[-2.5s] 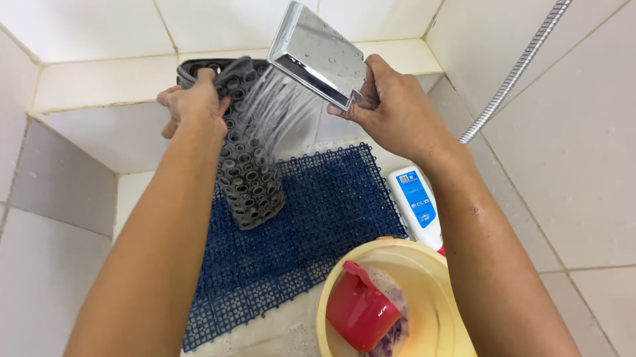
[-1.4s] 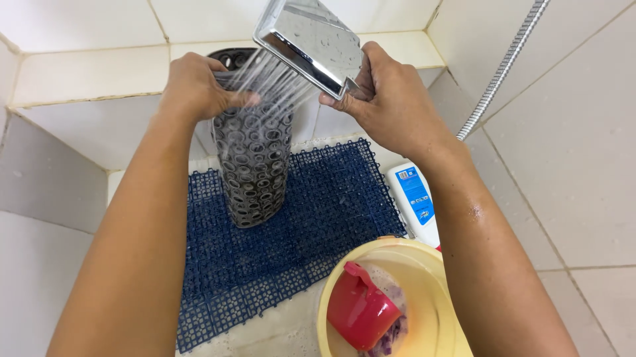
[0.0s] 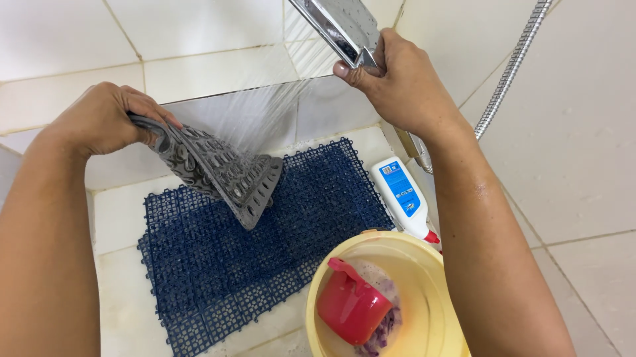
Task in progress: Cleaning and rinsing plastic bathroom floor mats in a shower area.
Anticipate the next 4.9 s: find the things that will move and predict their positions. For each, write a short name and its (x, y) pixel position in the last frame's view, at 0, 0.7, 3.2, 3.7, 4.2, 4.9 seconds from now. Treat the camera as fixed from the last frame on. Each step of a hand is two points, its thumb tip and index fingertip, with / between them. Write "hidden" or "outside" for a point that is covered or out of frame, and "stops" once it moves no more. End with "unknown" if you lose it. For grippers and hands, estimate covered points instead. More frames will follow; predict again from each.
grey perforated rubber mat: (219, 171) (236, 141) outside outside outside (109, 118)
chrome handheld shower head: (343, 28) (339, 20) (311, 118) (318, 120) (326, 118) (325, 121)
left hand: (151, 148)/(174, 127) (210, 110)/(206, 90) outside unknown
right hand: (332, 74)/(377, 77) (323, 63)/(366, 66) (326, 142)/(342, 131) (328, 142)/(348, 133) (336, 142)/(355, 132) (340, 144)/(359, 132)

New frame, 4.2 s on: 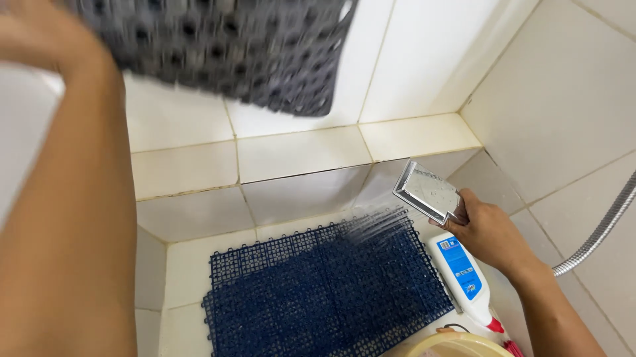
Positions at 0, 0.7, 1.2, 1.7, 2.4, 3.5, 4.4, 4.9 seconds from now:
grey perforated rubber mat: (224, 50) (215, 168) (289, 150) stops
chrome handheld shower head: (429, 193) (434, 200) (436, 198) (399, 213) (427, 227) (390, 251) (376, 277) (445, 191)
blue plastic grid mat: (328, 302) (328, 302) (328, 302) (328, 302) (328, 302) (328, 302) (369, 299) (362, 284)
blue plastic grid mat: (318, 268) (318, 268) (318, 268) (318, 268) (318, 268) (318, 268) (318, 268) (364, 280)
left hand: (18, 1)/outside (139, 168)/(118, 166) (309, 207)/(308, 207) (386, 195)/(374, 202) (404, 214)/(417, 218) (334, 252)/(331, 259) (278, 286)/(262, 299) (249, 295)/(248, 274)
right hand: (441, 220)/(460, 212) (452, 227)/(472, 217) (447, 235)/(476, 221) (417, 242)/(434, 225) (406, 212)/(397, 208) (415, 280)/(396, 232) (410, 307)/(379, 254) (465, 224)/(455, 186)

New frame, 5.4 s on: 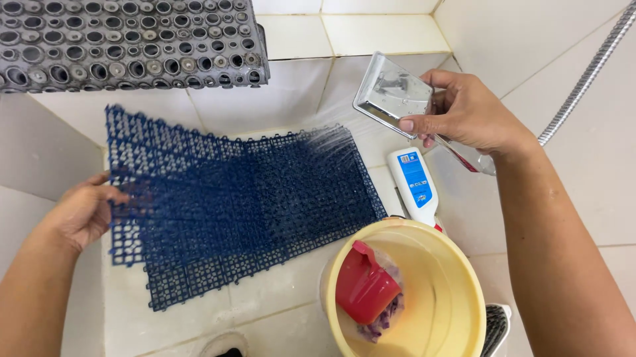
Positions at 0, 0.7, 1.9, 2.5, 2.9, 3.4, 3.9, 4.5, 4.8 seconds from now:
chrome handheld shower head: (396, 97) (373, 111) (405, 216) (466, 235) (477, 300) (449, 335) (430, 336) (336, 295) (333, 266)
blue plastic grid mat: (238, 193) (267, 179) (267, 179) (267, 179) (267, 179) (267, 179) (267, 179) (267, 179) (244, 129)
yellow bucket with red dipper: (402, 295) (402, 295) (427, 251) (510, 218) (536, 270) (550, 306) (475, 285) (473, 295) (473, 295)
left hand: (121, 207)/(128, 180) (184, 208)/(178, 210) (309, 272)/(311, 241) (345, 236)/(340, 204) (358, 269)/(351, 238) (380, 309)/(373, 269) (383, 325)/(370, 293) (268, 253)/(272, 253) (219, 181)/(223, 184)
right hand: (404, 127)/(405, 98) (384, 145)/(384, 123) (409, 246)/(415, 196) (455, 270)/(478, 228) (485, 330)/(487, 279) outside/(460, 312) (447, 342)/(443, 331) (356, 307)/(357, 274) (355, 273)/(350, 245)

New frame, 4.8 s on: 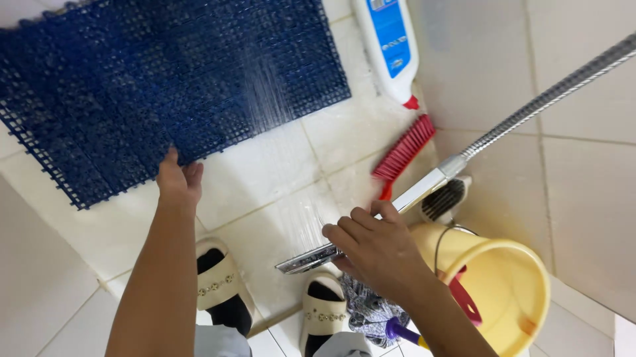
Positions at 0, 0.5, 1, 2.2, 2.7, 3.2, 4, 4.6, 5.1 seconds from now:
chrome handheld shower head: (311, 259) (309, 240) (314, 294) (203, 251) (241, 276) (257, 287) (256, 249) (591, 82) hidden
blue plastic grid mat: (169, 89) (160, 80) (164, 215) (74, 254) (74, 254) (88, 239) hidden hidden hidden
blue plastic grid mat: hidden (145, 102) (145, 102) (72, 117) hidden hidden hidden hidden hidden
left hand: (173, 148)/(180, 151) (184, 132)/(190, 132) (198, 217)/(196, 214) (180, 182)/(162, 145) (181, 186)/(160, 158) (215, 226)/(205, 186) (245, 115)/(254, 114) (514, 177)/(501, 194) unknown
right hand: (337, 264)/(330, 233) (332, 246)/(327, 216) (330, 315)/(328, 265) (237, 258)/(207, 221) (275, 276)/(245, 239) (270, 281)/(256, 268) (271, 290)/(264, 228) outside/(611, 90) outside

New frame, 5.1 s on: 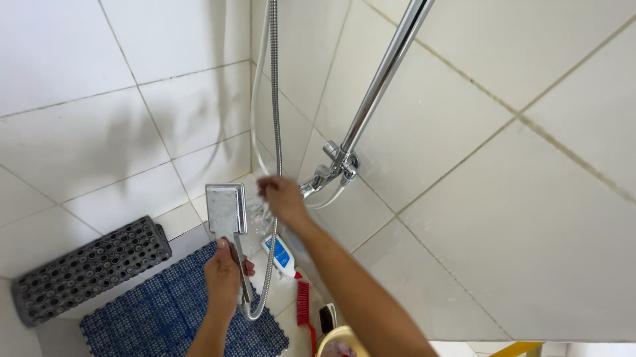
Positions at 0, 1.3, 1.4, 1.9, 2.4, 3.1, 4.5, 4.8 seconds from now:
chrome handheld shower head: (226, 210) (225, 208) (225, 209) (225, 204) (227, 204) (221, 201) outside outside
chrome faucet knob: (332, 150) (314, 141) (316, 141) (321, 139) (323, 139) (322, 131) (369, 155) hidden
left hand: (220, 239)/(243, 257) (214, 236)/(241, 254) (215, 236)/(240, 253) (216, 231)/(241, 249) (217, 231)/(243, 249) (215, 228)/(240, 245) outside outside
right hand: (269, 188)/(259, 185) (317, 154)/(318, 151) (317, 152)/(321, 145) (318, 155)/(324, 145) (318, 158)/(327, 136) (315, 147)/(324, 135) outside outside

